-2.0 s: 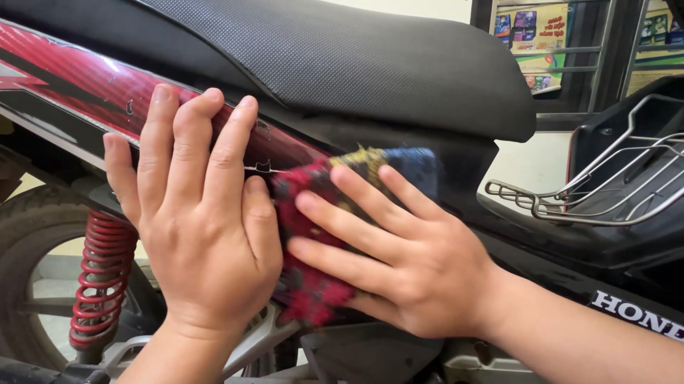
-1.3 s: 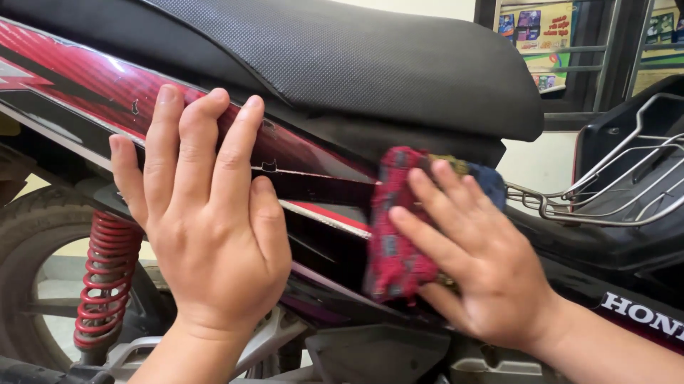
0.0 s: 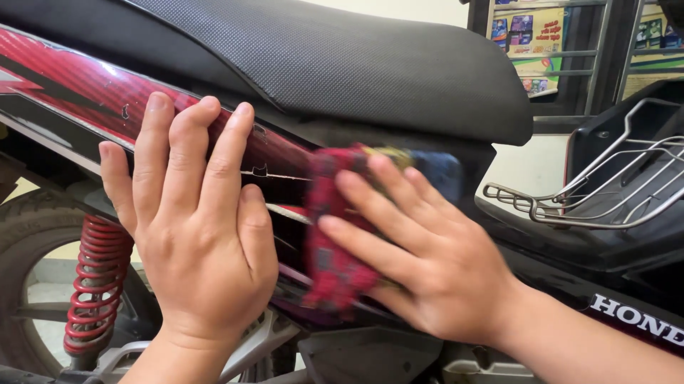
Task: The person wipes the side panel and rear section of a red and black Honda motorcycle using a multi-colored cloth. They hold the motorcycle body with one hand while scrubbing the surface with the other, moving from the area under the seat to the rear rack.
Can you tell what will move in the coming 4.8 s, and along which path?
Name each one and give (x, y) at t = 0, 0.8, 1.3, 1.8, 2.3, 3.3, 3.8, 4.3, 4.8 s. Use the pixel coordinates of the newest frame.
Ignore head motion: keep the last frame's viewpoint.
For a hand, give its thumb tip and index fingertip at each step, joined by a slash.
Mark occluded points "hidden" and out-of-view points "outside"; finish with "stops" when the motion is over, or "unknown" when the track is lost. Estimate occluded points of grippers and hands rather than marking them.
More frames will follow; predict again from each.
red, yellow and blue cloth: (379, 222) (340, 211) (348, 238) (346, 216) (345, 197) (390, 257) (402, 222) (409, 242) (430, 265)
right hand: (357, 284)/(328, 224) (313, 273)/(278, 213) (340, 303)/(289, 264) (327, 283)/(288, 219) (315, 260)/(284, 195) (376, 316)/(332, 278) (384, 280)/(361, 215) (390, 296)/(361, 250) (421, 319)/(386, 281)

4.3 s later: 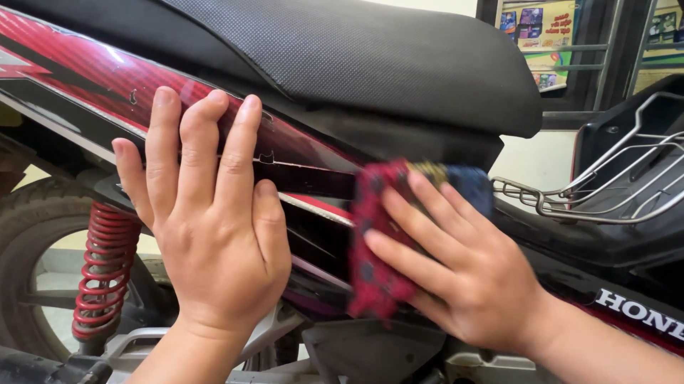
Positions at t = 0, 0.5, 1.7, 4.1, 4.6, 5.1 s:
red, yellow and blue cloth: (417, 233) (438, 256) (416, 229) (394, 217) (426, 223) (420, 216)
left hand: (261, 179)/(255, 105) (257, 184)/(251, 107) (463, 289)/(468, 205) (461, 257)/(448, 200) (476, 295)/(490, 216) (476, 289)/(490, 205)
right hand: (397, 286)/(369, 240) (427, 309)/(394, 271) (528, 268)/(536, 205) unknown

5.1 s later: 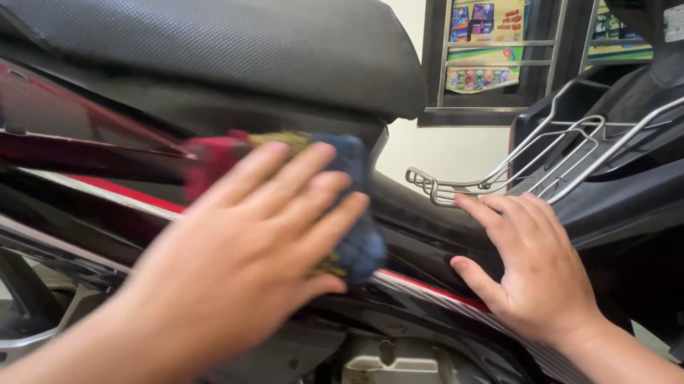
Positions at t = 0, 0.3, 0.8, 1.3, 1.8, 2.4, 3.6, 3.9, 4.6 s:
red, yellow and blue cloth: (286, 207) (318, 214) (319, 229) (291, 231) (239, 223) (197, 201) (297, 204) (284, 197) (184, 200)
left hand: (349, 287)/(362, 195) (378, 281)/(375, 193) (386, 284)/(379, 216) (366, 270)/(352, 209) (335, 261)/(311, 197) (313, 256)/(300, 187) (359, 280)/(371, 196) (371, 259)/(360, 186) (312, 238)/(280, 173)

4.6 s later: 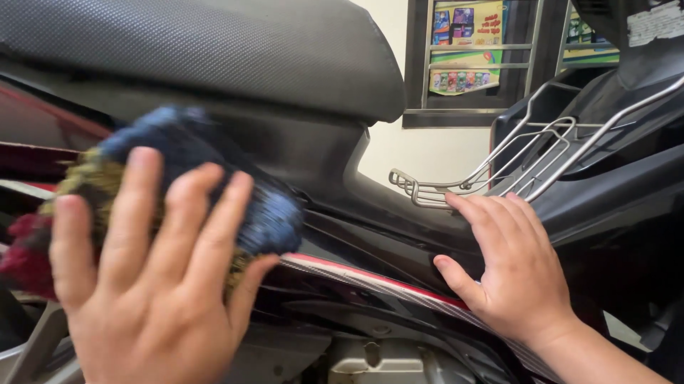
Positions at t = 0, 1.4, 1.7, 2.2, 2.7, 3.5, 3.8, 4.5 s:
red, yellow and blue cloth: (152, 211) (202, 193) (275, 210) (209, 214) (130, 204) (190, 215) (282, 219) (200, 199)
left hand: (290, 246)/(256, 180) (287, 280)/(301, 184) (339, 279)/(349, 199) (307, 275)/(300, 207) (272, 238)/(222, 167) (298, 282)/(294, 205) (327, 290)/(360, 217) (287, 279)/(302, 189)

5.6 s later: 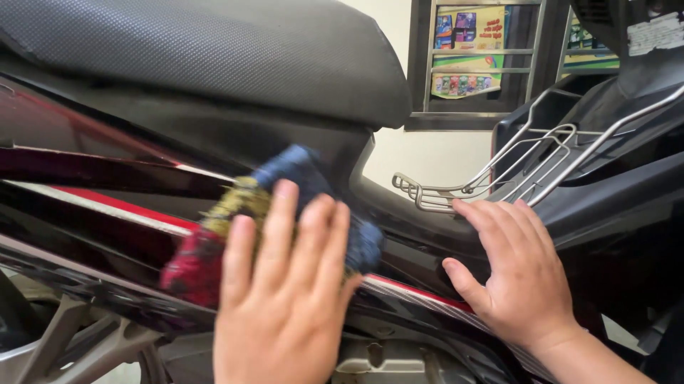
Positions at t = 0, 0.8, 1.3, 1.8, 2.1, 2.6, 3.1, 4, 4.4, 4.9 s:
red, yellow and blue cloth: (274, 235) (222, 198) (297, 219) (295, 213) (240, 215) (209, 217) (183, 215) (207, 224) (194, 219) (242, 215)
left hand: (354, 266)/(331, 201) (311, 271)/(314, 193) (341, 295)/(363, 210) (349, 285)/(361, 200) (310, 290)/(328, 205) (320, 272)/(303, 201) (301, 246)/(264, 181) (317, 251)/(274, 185) (312, 248)/(269, 181) (307, 277)/(323, 209)

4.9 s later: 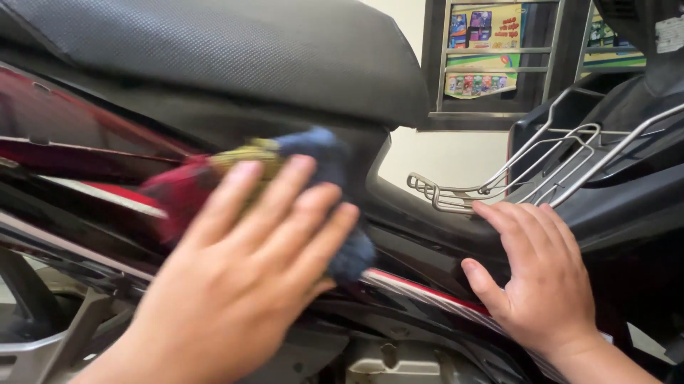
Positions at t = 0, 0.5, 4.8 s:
red, yellow and blue cloth: (265, 209) (298, 202) (268, 225)
left hand: (327, 271)/(343, 205) (343, 280)/(370, 197) (286, 299)/(351, 237)
right hand: (468, 260)/(477, 207) (467, 260)/(477, 208) outside

